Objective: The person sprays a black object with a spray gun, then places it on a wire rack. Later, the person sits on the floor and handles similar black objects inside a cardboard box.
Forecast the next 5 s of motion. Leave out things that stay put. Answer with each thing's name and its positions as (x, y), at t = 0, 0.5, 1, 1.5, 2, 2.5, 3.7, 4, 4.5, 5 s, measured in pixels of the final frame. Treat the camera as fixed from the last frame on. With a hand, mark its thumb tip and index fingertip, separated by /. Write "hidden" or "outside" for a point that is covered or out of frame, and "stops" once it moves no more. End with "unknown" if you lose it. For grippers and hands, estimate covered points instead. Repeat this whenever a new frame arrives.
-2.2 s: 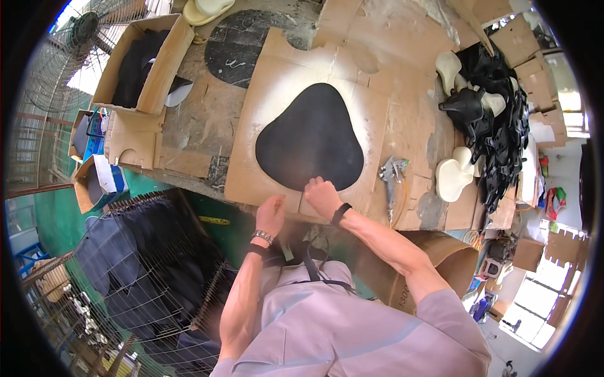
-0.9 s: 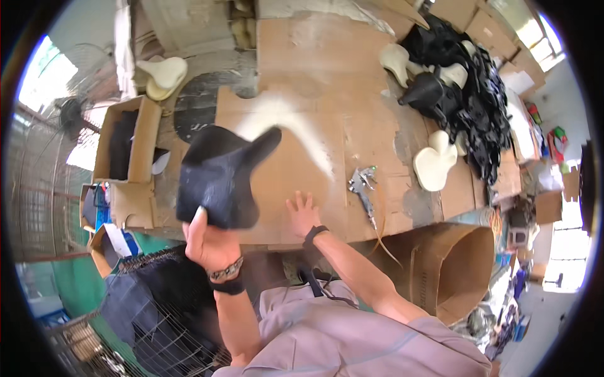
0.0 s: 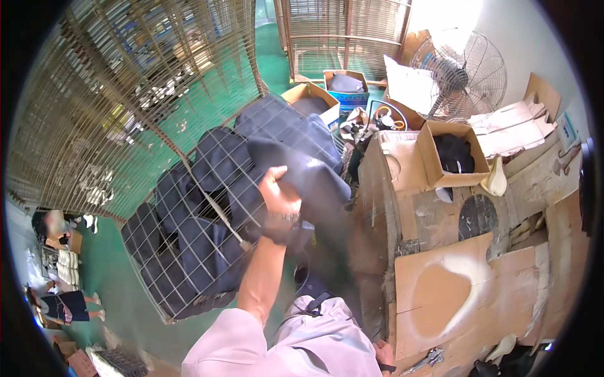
black saddle cover piece: (304, 174) (281, 93) (261, 117) (264, 117) (269, 117) stops
left hand: (283, 166)/(286, 163) (249, 89)/(254, 84) (239, 129)/(226, 122) (239, 124)/(235, 119) (224, 158)/(224, 153) (274, 274)/(276, 272) (289, 273)/(287, 268) (275, 285)/(274, 281) (271, 302)/(270, 297) (263, 321)/(263, 317)
right hand: (375, 343)/(379, 343) (364, 338)/(369, 338) (367, 327)/(369, 329) (367, 312)/(373, 311) (374, 296)/(378, 293) (362, 299)/(365, 302) (417, 359)/(422, 361) (442, 347)/(451, 347) (428, 321)/(438, 318) (352, 326)/(346, 320)

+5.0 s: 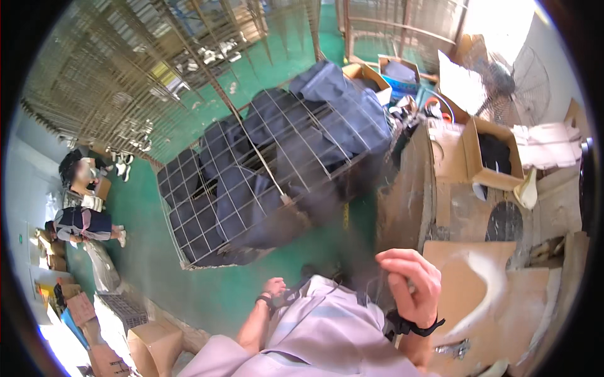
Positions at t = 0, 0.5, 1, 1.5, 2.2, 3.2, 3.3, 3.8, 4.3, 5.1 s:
left hand: (284, 282)/(284, 279) (279, 305)/(278, 299) (287, 231)/(278, 217) (304, 229)/(295, 216) (302, 225)/(296, 218) (150, 319)/(155, 308) (137, 314)/(143, 303) (126, 278)/(124, 272) (110, 250)/(108, 237) (104, 182)/(107, 175)
right hand: (393, 276)/(389, 266) (265, 326)/(267, 310) (430, 169)/(431, 163) (412, 211)/(415, 204) (359, 213)/(354, 200) (162, 297)/(159, 296) (143, 302)/(139, 300) (117, 276)/(115, 273) (106, 250)/(106, 251) (100, 180)/(100, 179)

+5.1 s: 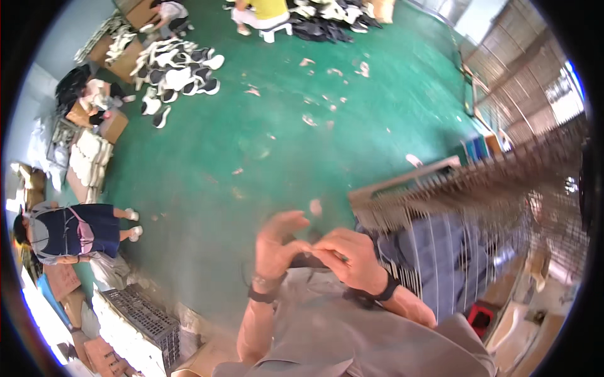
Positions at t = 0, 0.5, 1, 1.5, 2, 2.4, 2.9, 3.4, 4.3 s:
left hand: (315, 246)/(302, 214) (330, 93)/(337, 77) (384, 48)/(386, 48) (435, 50)/(439, 50) (475, 45)/(478, 54) (485, 53)/(485, 62) (505, 74)/(503, 78) (517, 98)/(516, 102) (487, 133)/(484, 133)
right hand: (321, 252)/(322, 248) (329, 88)/(333, 88) (386, 44)/(387, 45) (439, 47)/(440, 48) (480, 55)/(478, 55) (498, 70)/(496, 69) (517, 93)/(515, 93) (503, 128)/(508, 137) (489, 134)/(486, 137)

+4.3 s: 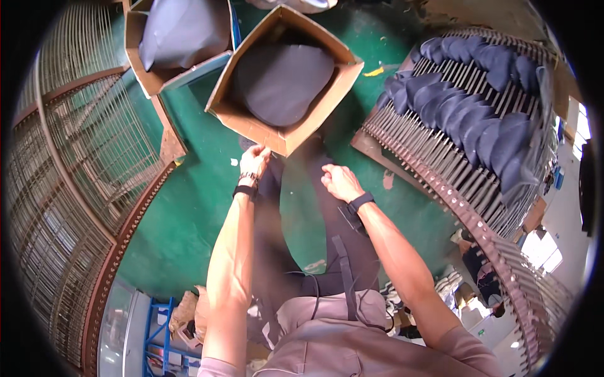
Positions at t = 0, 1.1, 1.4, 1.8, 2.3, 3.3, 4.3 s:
open cardboard box with blue sides: (283, 82) (283, 88) (279, 88) (278, 86) (273, 90) (264, 95) (280, 81)
left hand: (268, 149)/(265, 146) (228, 87)/(221, 79) (228, 88)/(219, 77) (227, 89)/(219, 78) (227, 90)/(218, 79) (227, 90)/(218, 80) (260, 83)/(257, 92)
right hand: (325, 179)/(325, 170) (267, 113)/(266, 92) (264, 117)/(264, 90) (265, 113)/(263, 89) (265, 116)/(261, 90) (270, 108)/(264, 85) (268, 105)/(262, 85)

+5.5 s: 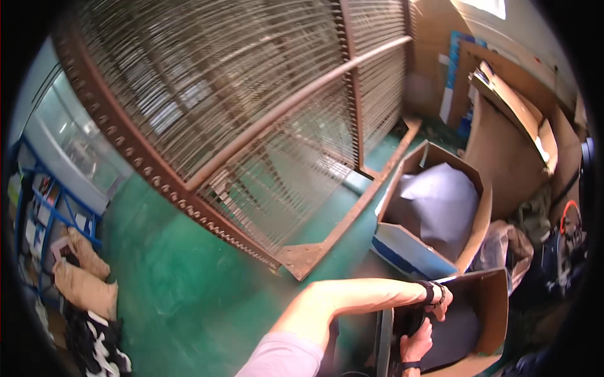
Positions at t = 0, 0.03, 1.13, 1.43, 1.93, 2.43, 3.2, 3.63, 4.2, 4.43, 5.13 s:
stack of black cover pieces: (449, 334) (452, 332) (441, 325) (440, 333) (438, 327) (433, 321) (434, 320) (439, 326) (438, 327) (439, 329) (438, 324)
left hand: (435, 315)/(427, 310) (437, 314)/(428, 309) (432, 292)/(413, 294) (426, 293)/(406, 300) (426, 291)/(422, 302) (416, 300)/(407, 305) (412, 304)/(406, 309) (424, 311)/(415, 313) (419, 316)/(409, 314) (422, 315)/(414, 315) (424, 325)/(415, 322)
right hand: (409, 337)/(427, 318) (409, 337)/(427, 318) (409, 334)/(428, 318) (406, 333)/(421, 320) (398, 327)/(416, 312) (395, 329)/(417, 317) (405, 329)/(416, 314) (412, 332)/(422, 320) (419, 333)/(424, 321) (421, 333)/(427, 321) (426, 332)/(430, 322)

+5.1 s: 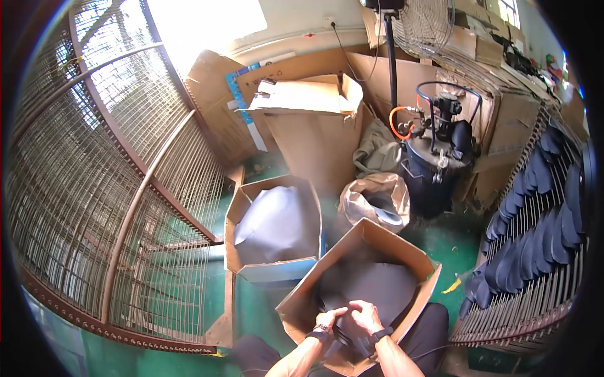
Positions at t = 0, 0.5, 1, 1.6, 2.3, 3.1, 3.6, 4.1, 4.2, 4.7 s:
stack of black cover pieces: (365, 297) (369, 293) (377, 294) (369, 303) (366, 305) stops
left hand: (348, 309)/(343, 311) (349, 307)/(335, 306) (346, 298)/(346, 297) (362, 310)/(336, 302) (362, 313)/(340, 304) (355, 318)/(340, 306) (348, 316)/(335, 306) (349, 315)/(340, 308) (348, 316)/(343, 308) (353, 314)/(352, 306)
right hand: (355, 311)/(353, 302) (349, 308)/(353, 303) (325, 306)/(340, 304) (347, 305)/(356, 303) (343, 306)/(356, 303) (350, 304)/(360, 297) (341, 307)/(351, 300) (339, 308)/(352, 302) stops

